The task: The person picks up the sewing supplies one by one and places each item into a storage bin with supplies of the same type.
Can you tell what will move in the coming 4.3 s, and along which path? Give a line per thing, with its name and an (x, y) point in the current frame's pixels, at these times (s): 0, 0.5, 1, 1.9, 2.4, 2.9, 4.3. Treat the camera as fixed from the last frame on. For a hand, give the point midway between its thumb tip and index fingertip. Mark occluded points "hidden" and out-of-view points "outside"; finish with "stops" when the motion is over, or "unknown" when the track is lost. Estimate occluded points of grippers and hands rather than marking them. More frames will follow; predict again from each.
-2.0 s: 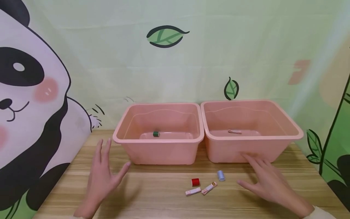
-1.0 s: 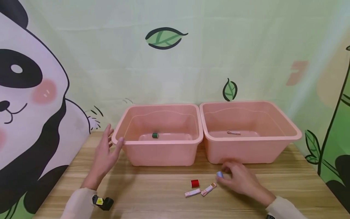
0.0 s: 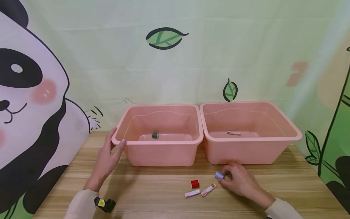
light blue thread spool: (219, 176) (220, 174) (222, 170) (220, 172) (215, 158) (207, 137) (181, 107)
right hand: (215, 173) (215, 171) (217, 167) (215, 167) (210, 156) (204, 137) (180, 109)

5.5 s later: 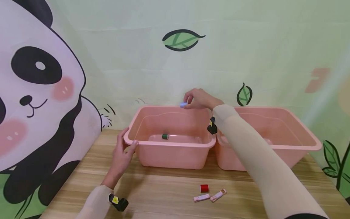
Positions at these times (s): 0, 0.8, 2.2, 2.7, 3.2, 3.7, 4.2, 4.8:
right hand: (182, 107) (180, 106) (183, 110) (188, 116) (194, 125) (196, 134) (200, 149) (200, 166)

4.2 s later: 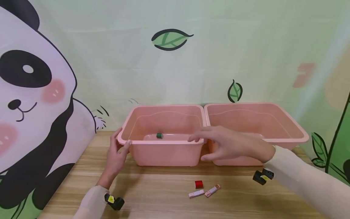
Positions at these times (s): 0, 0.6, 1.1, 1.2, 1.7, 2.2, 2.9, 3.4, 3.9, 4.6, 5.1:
red thread spool: (199, 184) (199, 184) (199, 184) (199, 184) (199, 184) (199, 184) (199, 183) (199, 183) (199, 180) (199, 174) (196, 165)
right hand: (191, 147) (192, 163) (190, 174) (189, 177) (191, 180) (194, 181) (193, 181) (193, 180) (194, 178) (193, 173) (192, 163)

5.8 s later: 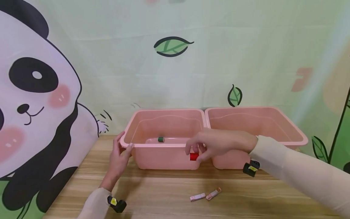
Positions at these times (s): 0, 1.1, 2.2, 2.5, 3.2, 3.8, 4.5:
red thread spool: (194, 156) (186, 123) (177, 111) (177, 110) (178, 112) (190, 140) (190, 140)
right hand: (188, 155) (182, 124) (173, 112) stops

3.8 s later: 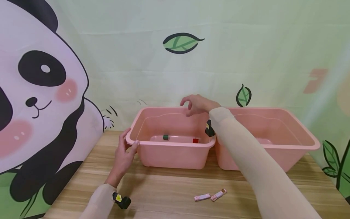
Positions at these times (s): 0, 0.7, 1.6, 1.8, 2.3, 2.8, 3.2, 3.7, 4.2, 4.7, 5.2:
right hand: (180, 111) (182, 110) (189, 117) (191, 119) (197, 132) (203, 146) (205, 157) (207, 175) (210, 184) (213, 188) (215, 190)

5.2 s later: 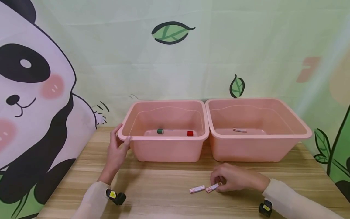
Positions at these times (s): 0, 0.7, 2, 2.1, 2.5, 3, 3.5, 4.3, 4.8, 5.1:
pink hair clip with brown decoration: (213, 187) (214, 187) (215, 173) (215, 172) (215, 165) (220, 142) (226, 122) (234, 105) (238, 101) (242, 100)
right hand: (209, 183) (210, 182) (211, 169) (212, 167) (212, 161) (217, 140) (224, 123) (230, 107) (233, 103) (237, 103)

